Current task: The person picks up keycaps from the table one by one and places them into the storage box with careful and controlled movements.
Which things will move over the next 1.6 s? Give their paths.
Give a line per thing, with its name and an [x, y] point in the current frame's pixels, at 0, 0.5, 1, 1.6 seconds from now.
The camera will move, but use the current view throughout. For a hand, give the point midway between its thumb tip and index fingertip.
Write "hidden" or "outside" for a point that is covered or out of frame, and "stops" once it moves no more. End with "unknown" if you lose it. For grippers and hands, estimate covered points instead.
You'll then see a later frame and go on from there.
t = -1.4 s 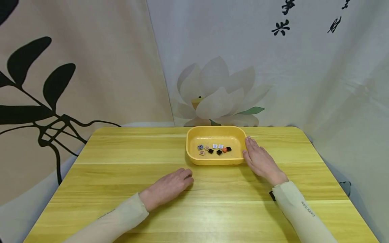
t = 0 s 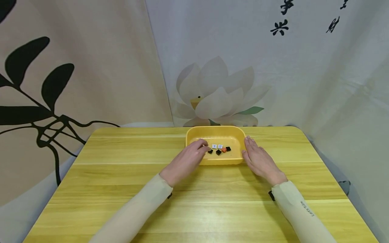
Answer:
left hand: [204, 152] [209, 146] [207, 150] [206, 150]

